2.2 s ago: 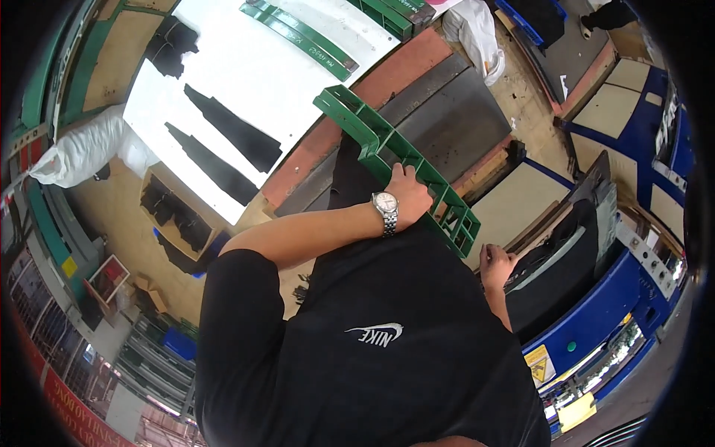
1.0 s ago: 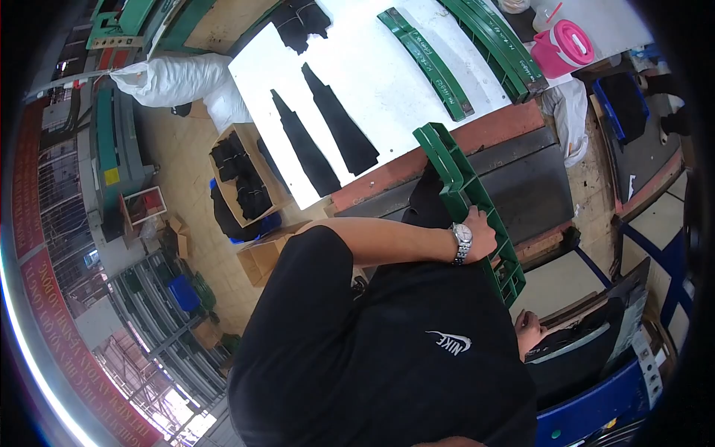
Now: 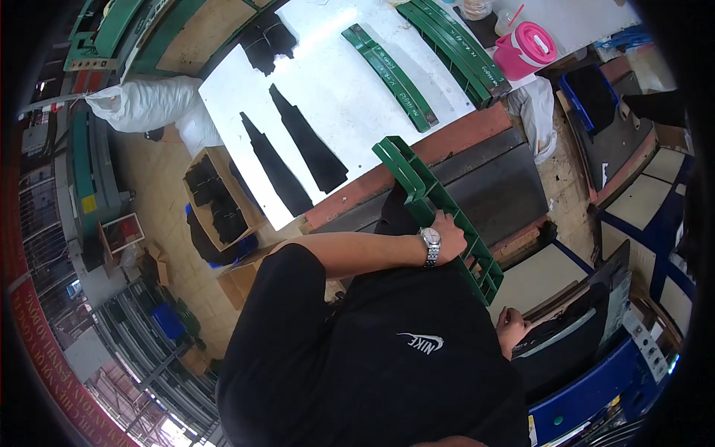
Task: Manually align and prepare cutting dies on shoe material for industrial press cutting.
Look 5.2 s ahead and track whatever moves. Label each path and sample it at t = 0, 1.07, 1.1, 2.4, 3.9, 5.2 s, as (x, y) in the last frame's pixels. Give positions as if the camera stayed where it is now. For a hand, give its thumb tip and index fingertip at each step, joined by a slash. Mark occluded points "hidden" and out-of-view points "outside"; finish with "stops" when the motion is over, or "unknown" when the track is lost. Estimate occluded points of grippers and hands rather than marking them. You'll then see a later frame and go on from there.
green steel cutting die: (439, 216) (430, 149) (429, 144) (414, 65) (489, 376) (512, 391)
left hand: (450, 250)/(446, 247) (461, 185)/(458, 186) (461, 179)/(458, 180) (385, 220)/(375, 214) (468, 247)/(470, 234) (546, 332)/(548, 334)
right hand: (506, 310)/(508, 314) (446, 199)/(457, 179) (446, 193)/(458, 173) (419, 70)/(420, 68) (465, 390)/(470, 386) (495, 398)/(494, 399)

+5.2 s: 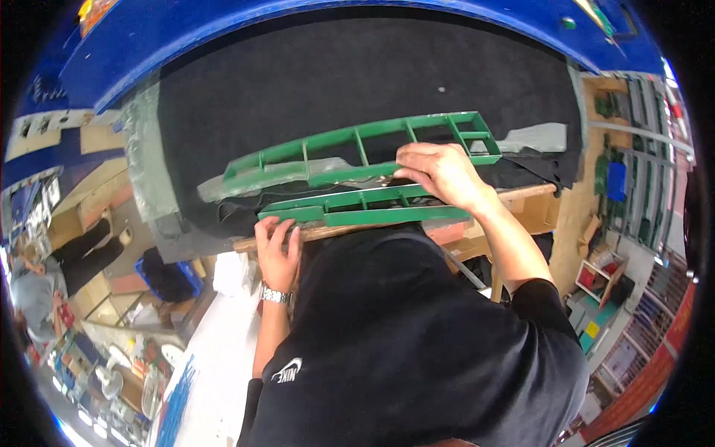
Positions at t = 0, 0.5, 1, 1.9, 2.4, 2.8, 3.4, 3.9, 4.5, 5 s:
green steel cutting die: (360, 151) (328, 126) (334, 134) stops
green steel cutting die: (366, 207) (366, 207) (366, 207) (366, 207) (366, 207) (366, 207) (373, 204) (404, 175) (262, 21) (297, 78)
left hand: (293, 230)/(288, 221) (229, 166)/(207, 151) (237, 163)/(224, 156) (230, 165)/(217, 159) (234, 161)/(220, 157) (241, 175)/(224, 159) (382, 232)/(388, 185) (393, 225)/(383, 143) (321, 199)/(243, 73) (189, 156)/(190, 150)
right hand: (401, 175)/(401, 164) (397, 145)/(398, 120) (437, 146)/(444, 116) (434, 150)/(441, 118) (439, 150)/(445, 121) (449, 172)/(452, 148) (443, 219)/(448, 213) (470, 212)/(490, 211) (338, 186)/(365, 93) (351, 93)/(333, 50)

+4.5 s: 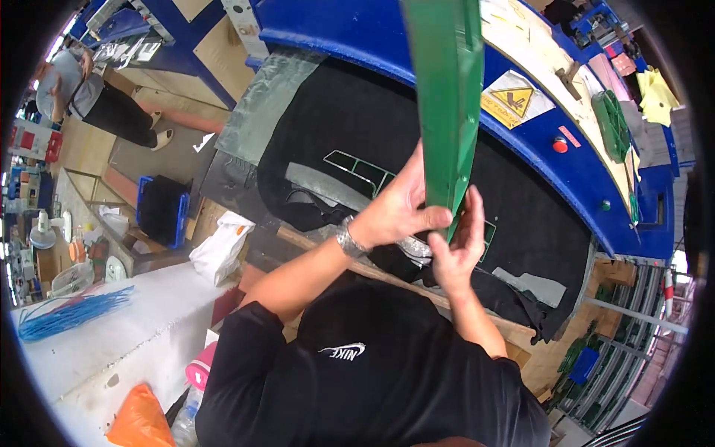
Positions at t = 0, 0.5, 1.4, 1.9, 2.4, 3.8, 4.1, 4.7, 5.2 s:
green steel cutting die: (447, 101) (410, 146) (388, 154) (399, 162) (400, 162) hidden hidden hidden (381, 167)
sliding cutting board with wooden handle: (402, 240) (402, 240) (402, 240) (402, 240) (402, 240) (443, 185) (437, 169) (434, 168) (380, 230)
large black fabric sheet: (492, 190) (492, 190) (492, 190) (492, 190) (492, 190) (487, 203) (490, 198) (478, 198) (423, 187)
left hand: (453, 224)/(432, 124) (303, 134)/(301, 130) (306, 141)/(305, 134) (307, 137)/(305, 128) (311, 144)/(310, 132) (371, 176)/(374, 164) (375, 171)/(379, 158) (377, 177)/(380, 168) (321, 153)/(319, 148)
right hand: (425, 233)/(473, 189) (443, 184)/(453, 148) (451, 180)/(454, 159) (479, 205)/(482, 195) (481, 208)/(486, 197) (412, 166)/(416, 163) (440, 214)/(454, 200) (445, 212)/(455, 206) (398, 226)/(405, 218)

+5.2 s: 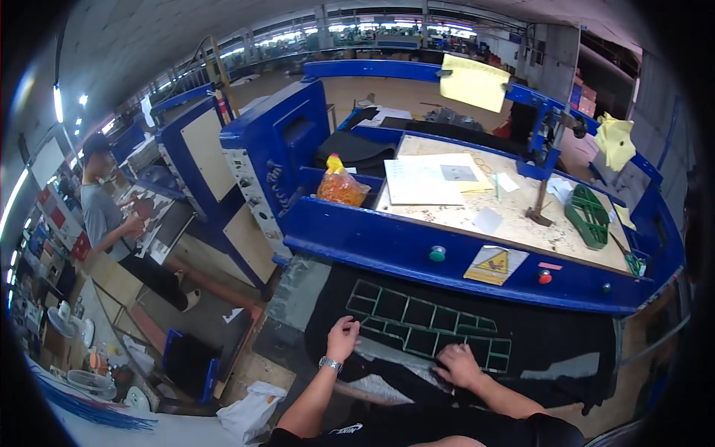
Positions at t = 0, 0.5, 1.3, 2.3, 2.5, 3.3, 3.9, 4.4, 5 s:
green steel cutting die: (433, 343) (429, 357) (436, 411) (425, 409) stops
green steel cutting die: (419, 312) (419, 312) (419, 312) (419, 312) (419, 312) (457, 345) (482, 377) (477, 363) (455, 354)
tapered black fabric piece: hidden hidden (420, 371) (317, 353) (316, 332) stops
tapered black fabric piece: hidden hidden hidden hidden hidden hidden (399, 335) (358, 340) (318, 366)
left hand: (359, 325)/(356, 321) (357, 344)/(360, 344) (385, 350)/(386, 346) (302, 409)/(304, 403) (287, 409)/(282, 403) (365, 323)/(350, 311) (359, 321)/(348, 311) (313, 321)/(312, 312) (299, 353)/(296, 346)
right hand: (436, 370)/(441, 361) (444, 387)/(458, 386) (431, 413)/(441, 402) (340, 284)/(352, 286) (350, 306)/(357, 285) (456, 371)/(455, 330) (481, 398)/(480, 363) (480, 383)/(481, 347) (340, 380)/(331, 359)

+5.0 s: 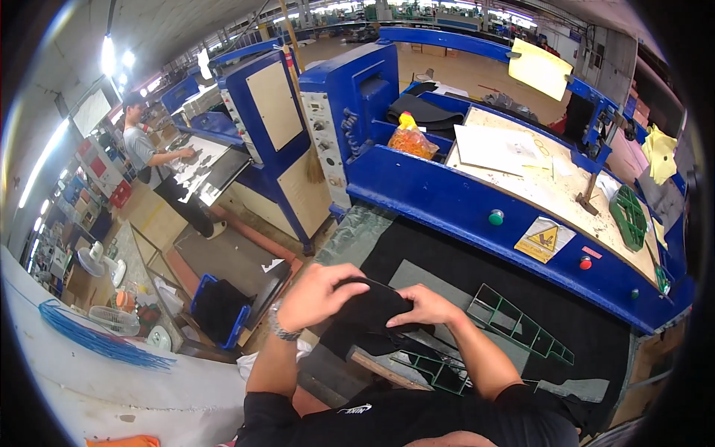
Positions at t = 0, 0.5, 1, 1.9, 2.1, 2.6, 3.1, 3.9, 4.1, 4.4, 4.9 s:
tapered black fabric piece: (380, 259) (380, 259) (365, 272) (326, 303) (327, 314) (383, 367) outside outside outside outside outside
tapered black fabric piece: (374, 307) (344, 321) (358, 300) (309, 311) (311, 325) (380, 375) outside outside outside outside outside
left hand: (364, 287)/(361, 281) (284, 333)/(287, 332) (316, 359)/(318, 358) (349, 311)/(342, 289) (356, 319)/(351, 313) (407, 367)/(403, 366) outside outside outside outside outside
right hand: (390, 327)/(384, 307) (443, 294)/(445, 294) (401, 242)/(406, 236) (328, 264)/(314, 261) (324, 277)/(309, 278) (343, 298)/(327, 300) (200, 370)/(194, 360) outside outside outside (357, 430)/(357, 420)

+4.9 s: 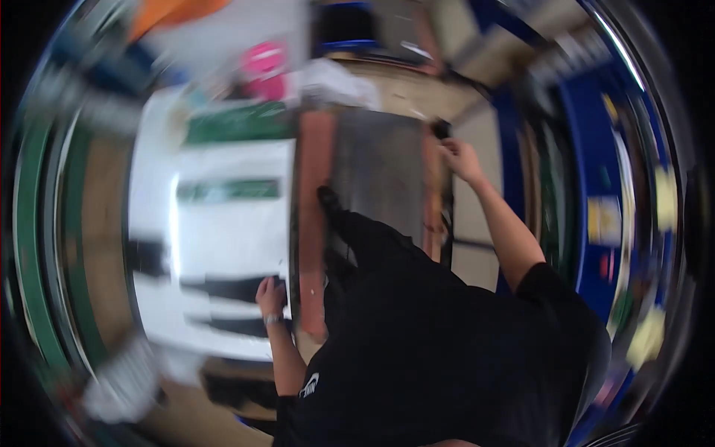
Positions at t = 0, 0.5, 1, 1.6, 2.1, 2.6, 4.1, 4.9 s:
green steel cutting die: (582, 197) (582, 197) (582, 197) (582, 197) (560, 261) (571, 313) (567, 323) (557, 326)
sliding cutting board with wooden handle: (542, 201) (527, 251) (506, 266) (475, 264) stops
left hand: (269, 278)/(270, 275) (341, 201)/(344, 196) (503, 225)/(501, 222) (544, 200)/(547, 186) (542, 183)/(538, 178) (545, 253)/(542, 250) (535, 269)/(536, 263) (533, 264)/(535, 258)
right hand: (436, 152)/(439, 149) (510, 307)/(512, 312) (501, 305)/(501, 316) (532, 313)/(536, 318) (538, 304)/(543, 310) (530, 353)/(535, 354) (518, 364)/(520, 368) (514, 368)/(516, 371)

